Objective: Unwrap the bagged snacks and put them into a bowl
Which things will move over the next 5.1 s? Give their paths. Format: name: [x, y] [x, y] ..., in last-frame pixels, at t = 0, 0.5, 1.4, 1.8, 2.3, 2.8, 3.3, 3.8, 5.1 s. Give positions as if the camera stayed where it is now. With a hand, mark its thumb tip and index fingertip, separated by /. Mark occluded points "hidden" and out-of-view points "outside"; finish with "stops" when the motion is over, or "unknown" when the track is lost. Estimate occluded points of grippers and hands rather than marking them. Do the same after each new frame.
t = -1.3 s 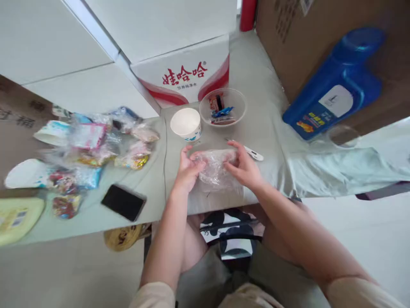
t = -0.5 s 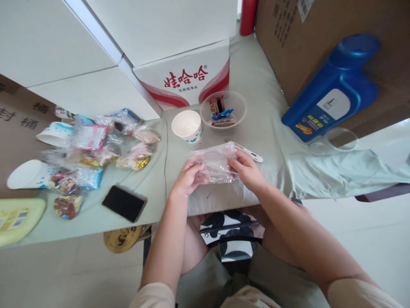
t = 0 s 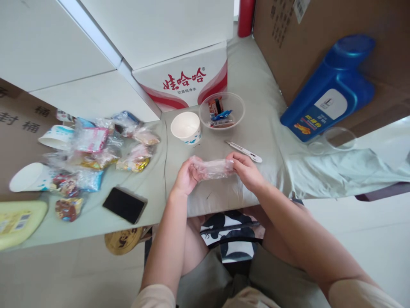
clear plastic wrap: [212, 169] [212, 168] [213, 168] [214, 170] [215, 172] [214, 174] [214, 174] [213, 170] [176, 117]
left hand: [193, 154]/[198, 162] [191, 151]/[200, 163] [204, 164]/[198, 160] [203, 161]/[198, 160] [205, 163]/[204, 162] [203, 163]/[203, 165] [203, 164]/[204, 168] [198, 161]/[196, 162] [176, 124]/[177, 120]
right hand: [226, 161]/[228, 166] [227, 159]/[228, 165] [223, 166]/[226, 163] [224, 166]/[227, 165] [224, 167]/[227, 167] [223, 169]/[225, 168] [223, 170]/[225, 169] [224, 167]/[226, 167] [200, 169]/[198, 173]

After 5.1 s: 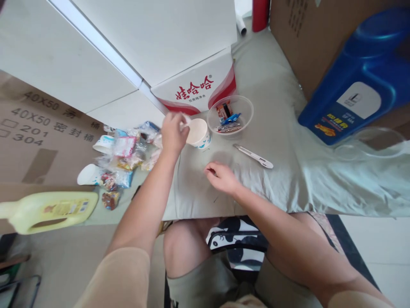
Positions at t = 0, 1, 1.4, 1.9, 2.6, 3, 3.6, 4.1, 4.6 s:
clear plastic wrap: [154, 157] [179, 167] [214, 175] [213, 173] [222, 173] [219, 170] [219, 171] [191, 164] [201, 159]
pink snack packet: [155, 157] [179, 167] [214, 174] [215, 172] [227, 172] [224, 169] [222, 169] [191, 163] [203, 157]
plastic-wrapped yellow snack packet: [147, 165] [173, 180] [204, 159] [201, 159] [195, 161] stops
white utility knife: [254, 157] [254, 157] [254, 157] [254, 157] [254, 157] [254, 157] [253, 155] [246, 156] [237, 164]
left hand: [184, 132]/[185, 128] [172, 183]/[175, 169] [202, 170]/[202, 159] [209, 171]/[203, 160] [232, 204]/[222, 168] [221, 179]/[213, 160] [223, 170]/[210, 156] [194, 163]/[184, 153] [208, 163]/[193, 150]
right hand: [206, 173]/[205, 177] [214, 180]/[212, 183] [226, 179]/[222, 175] [227, 175]/[220, 164] [226, 178]/[235, 176] [236, 168]/[239, 162] [247, 160]/[249, 155] [245, 165]/[247, 161] [242, 169]/[235, 164]

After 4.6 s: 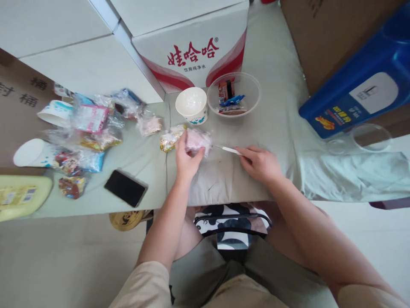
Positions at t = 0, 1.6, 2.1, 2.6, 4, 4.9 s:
clear plastic wrap: [199, 141] [207, 160] [207, 160] [207, 160] [207, 160] [212, 170]
pink snack packet: [199, 140] [223, 158] [223, 158] [223, 158] [223, 158] [229, 161]
plastic-wrapped yellow snack packet: [172, 138] [170, 139] [180, 145] [172, 139] [188, 142] [187, 140]
white utility knife: [233, 151] [250, 142] [250, 144] [258, 136] [256, 139] [259, 145]
left hand: [204, 148]/[187, 131] [171, 141]/[162, 135] [176, 138]/[170, 132] [168, 133]/[163, 125] [185, 144]/[170, 139] [209, 154]/[209, 155]
right hand: [241, 157]/[233, 151] [257, 149]/[253, 141] [260, 144]/[251, 142] [259, 143]/[256, 140] [260, 144]/[257, 141] [238, 160]/[233, 162]

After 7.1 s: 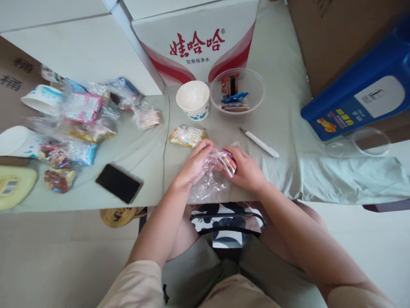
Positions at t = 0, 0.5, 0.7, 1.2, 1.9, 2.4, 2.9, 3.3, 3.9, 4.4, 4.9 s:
clear plastic wrap: [211, 175] [212, 166] [212, 165] [213, 164] [214, 164] [212, 161] [210, 160] [194, 160] [181, 152] [183, 149] [169, 156]
pink snack packet: [227, 163] [231, 162] [232, 160] [233, 159] [233, 161] [241, 156] [258, 139] [245, 135] [232, 74] [240, 64] [237, 91]
left hand: [216, 146]/[211, 149] [209, 140]/[202, 146] [207, 139]/[200, 146] [205, 141]/[201, 147] [208, 141]/[204, 147] [198, 138]/[194, 143] [189, 134]/[187, 142] [170, 136]/[169, 144] [159, 136]/[158, 144] [151, 138]/[147, 146] [144, 152]/[150, 155]
right hand: [221, 168]/[220, 151] [224, 163]/[221, 155] [225, 162]/[221, 154] [223, 162]/[221, 155] [225, 162]/[225, 160] [229, 158]/[226, 148] [245, 139]/[246, 134] [229, 133]/[235, 130] [208, 89]/[207, 72] [222, 79]/[218, 70] [184, 136]/[180, 115]

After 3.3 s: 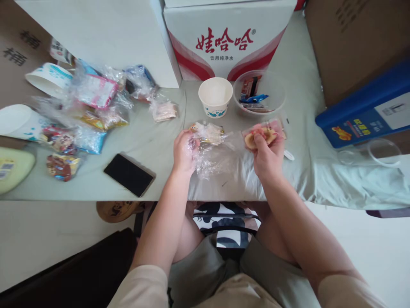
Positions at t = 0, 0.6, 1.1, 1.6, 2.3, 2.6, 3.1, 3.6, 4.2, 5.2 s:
clear plastic wrap: [213, 156] [200, 146] [200, 144] [191, 149] [215, 151] [229, 161] [235, 156] [232, 165] [229, 172] [239, 173]
pink snack packet: [263, 135] [263, 74] [266, 65] [257, 93] stops
left hand: [194, 128]/[191, 137] [182, 128]/[181, 135] [174, 129]/[170, 136] [177, 140]/[180, 145] [175, 122]/[188, 125] [203, 150]/[196, 130] [199, 144]/[186, 123] [197, 141]/[193, 132] [193, 146]/[188, 153] [213, 160]/[234, 154]
right hand: [256, 131]/[260, 129] [241, 85]/[245, 68] [250, 78]/[248, 68] [214, 129]/[210, 107] [251, 138]/[256, 147] [276, 133]/[274, 144] [270, 159]/[297, 125] [277, 154]/[279, 149] [275, 177]/[274, 180] [237, 168]/[238, 171]

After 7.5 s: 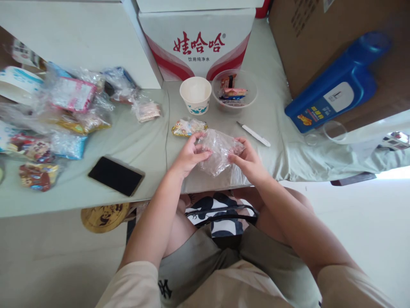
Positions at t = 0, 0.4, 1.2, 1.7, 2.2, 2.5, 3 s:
clear plastic wrap: [218, 151] [218, 148] [221, 153] [217, 150] [220, 157] [216, 160] [210, 113]
left hand: [214, 155]/[206, 136] [211, 151]/[201, 146] [206, 150]/[204, 149] [194, 138]/[195, 135] [219, 156]/[216, 147] [217, 157]/[211, 147] [195, 139]/[188, 148]
right hand: [227, 155]/[232, 143] [237, 147]/[237, 138] [234, 151]/[237, 149] [244, 142]/[235, 153] [224, 162]/[222, 159] [219, 163]/[221, 150] [212, 120]/[214, 119]

